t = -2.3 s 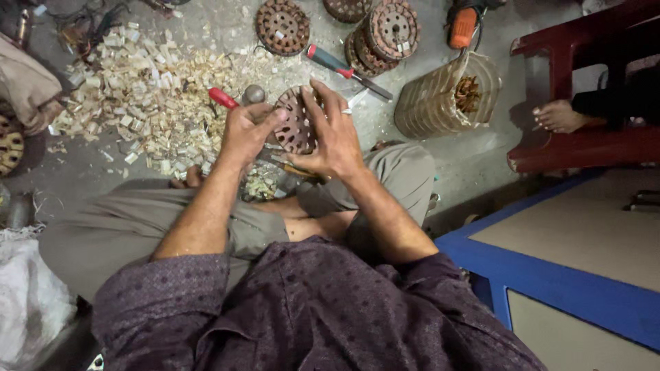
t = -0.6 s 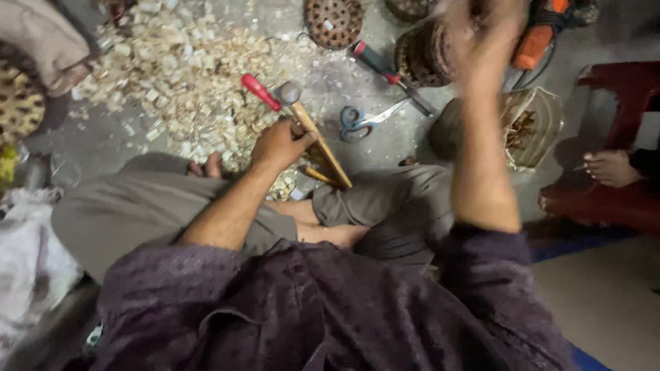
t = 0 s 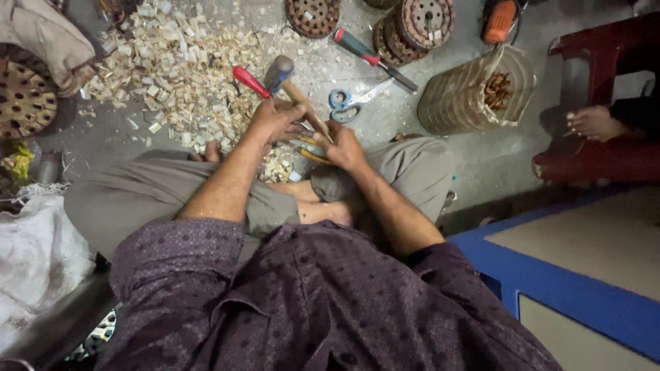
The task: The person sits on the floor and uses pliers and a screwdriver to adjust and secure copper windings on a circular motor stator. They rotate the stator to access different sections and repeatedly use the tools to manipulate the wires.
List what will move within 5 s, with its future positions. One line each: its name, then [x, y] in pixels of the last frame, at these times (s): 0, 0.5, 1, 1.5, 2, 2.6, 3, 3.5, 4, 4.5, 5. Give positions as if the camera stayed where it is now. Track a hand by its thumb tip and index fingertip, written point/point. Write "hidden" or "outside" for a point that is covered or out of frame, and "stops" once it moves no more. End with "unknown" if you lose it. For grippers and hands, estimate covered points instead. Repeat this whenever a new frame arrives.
copper-wound stator with blue rim: [312, 13] [312, 13] [312, 13] [312, 13] [312, 13] outside [337, 13] [286, 43] [266, 46] [270, 38] [283, 39]
blue-headed hammer with wooden handle: [299, 99] [348, 84] [365, 89] [365, 79] [383, 79] stops
yellow-handled pliers: [307, 150] [307, 150] [307, 150] [307, 150] [307, 150] [307, 150] [307, 150] [307, 150] [305, 118] [314, 105] [327, 40]
left hand: [303, 107]/[300, 109] [301, 103]/[299, 102] [227, 64]/[220, 60] [244, 58]/[231, 46] [332, 6]/outside outside [305, 42]/[288, 17] [267, 61]/[248, 38] [266, 64]/[251, 43] [251, 39]/[236, 30] [274, 46]/[260, 28]
right hand: [317, 136]/[322, 130] [348, 122]/[354, 126] [379, 119]/[394, 108] [372, 98]/[377, 93] [342, 112]/[347, 102] [349, 97]/[350, 90] [339, 97]/[345, 90] [313, 119]/[321, 104] [312, 130]/[318, 115] [321, 118]/[322, 118] [334, 55]/[328, 51]

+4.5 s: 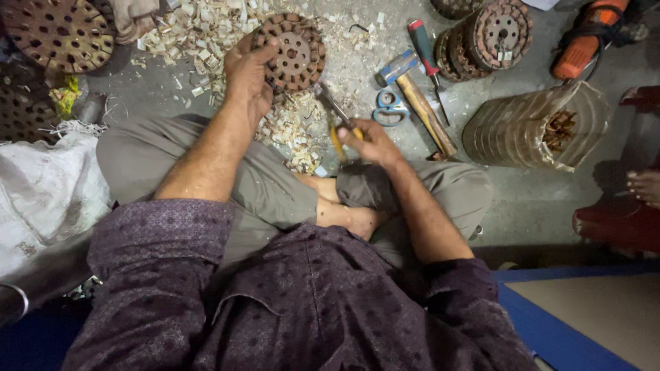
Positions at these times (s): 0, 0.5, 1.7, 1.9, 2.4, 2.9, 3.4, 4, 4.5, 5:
copper-wound stator with blue rim: [290, 53] [304, 56] [314, 73] [315, 76] [316, 80] stops
yellow-handled pliers: [338, 116] [365, 52] [334, 110] [338, 105] [338, 99] [338, 100] [345, 99] [342, 106] stops
left hand: [279, 43]/[267, 29] [303, 54]/[291, 32] [317, 84]/[318, 53] [320, 85]/[323, 55] [321, 87]/[324, 60] [318, 87]/[323, 59] [318, 88]/[321, 61] [315, 87]/[320, 60] [313, 91]/[324, 62] [315, 89]/[319, 59]
right hand: [340, 135]/[342, 134] [368, 72]/[362, 66] [334, 137]/[328, 118] [337, 137]/[333, 114] [336, 123]/[344, 111] [325, 117]/[342, 124] [342, 126]/[355, 137] [342, 134]/[339, 122] [337, 120]/[345, 114] [331, 120]/[352, 121]

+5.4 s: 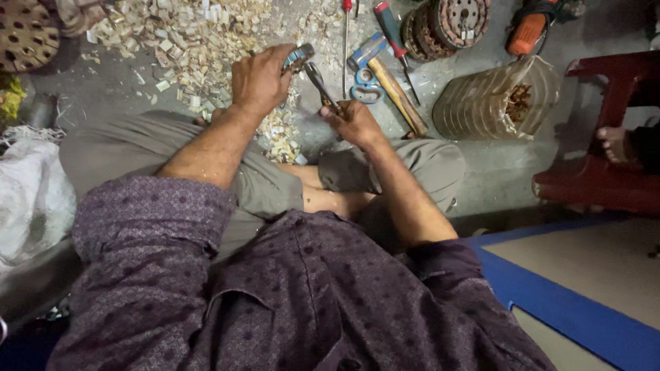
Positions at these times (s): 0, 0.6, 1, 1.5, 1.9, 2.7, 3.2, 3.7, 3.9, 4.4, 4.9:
right hand: [322, 115]/[333, 125] [320, 109]/[327, 98] [302, 111]/[317, 113] [316, 110]/[337, 113] [326, 113]/[327, 118] [315, 105]/[324, 85] [305, 113]/[323, 116] [319, 112]/[334, 103] [325, 109]/[329, 101] [314, 118]/[309, 109] [315, 114]/[314, 103]

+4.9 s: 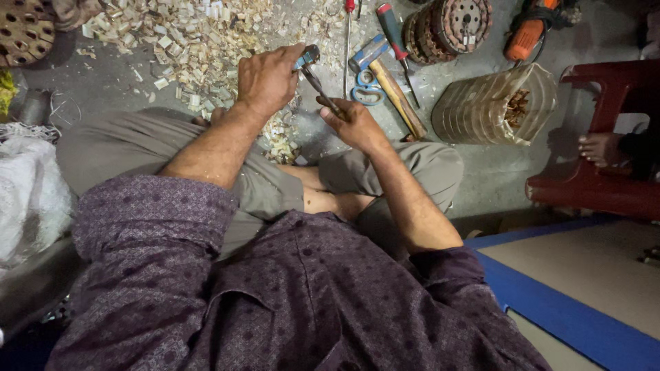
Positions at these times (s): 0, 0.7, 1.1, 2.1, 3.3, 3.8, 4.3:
right hand: [322, 114]/[321, 103] [306, 107]/[326, 113] [321, 111]/[329, 122] [323, 111]/[323, 103] [322, 118]/[316, 123] [324, 118]/[319, 104] [319, 114]/[329, 126]

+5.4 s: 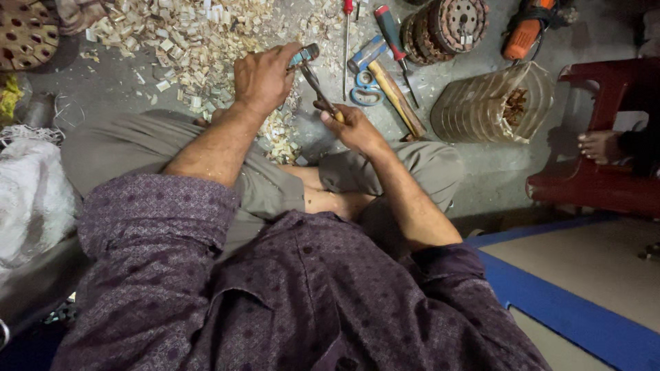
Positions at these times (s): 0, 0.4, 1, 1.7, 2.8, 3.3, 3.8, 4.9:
right hand: [323, 118]/[319, 108] [313, 106]/[327, 97] [317, 100]/[334, 108] [330, 111]/[336, 104] [318, 112]/[332, 118] [307, 104]/[324, 95] [307, 102]/[325, 108] [314, 123]/[313, 113]

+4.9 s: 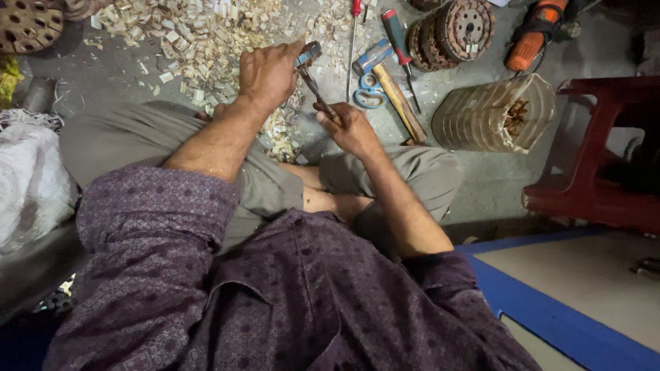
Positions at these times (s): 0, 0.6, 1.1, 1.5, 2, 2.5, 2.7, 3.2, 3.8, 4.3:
yellow-handled pliers: [316, 93] [315, 90] [317, 91] [329, 81] [327, 85] [326, 83] [330, 94] [325, 83] stops
left hand: [291, 74]/[298, 41] [288, 62]/[299, 44] [294, 63]/[304, 45] [298, 66]/[302, 36] [296, 67]/[300, 38] [298, 72]/[306, 39] [299, 72]/[308, 38] [300, 74]/[308, 41] [302, 74]/[311, 40] [298, 73]/[303, 43]
right hand: [319, 119]/[318, 108] [319, 108]/[327, 105] [304, 103]/[326, 106] [319, 96]/[342, 104] [322, 121]/[330, 107] [334, 115]/[332, 111] [330, 120]/[324, 107] [326, 109]/[325, 97] [310, 102]/[328, 107] [334, 111]/[342, 101]

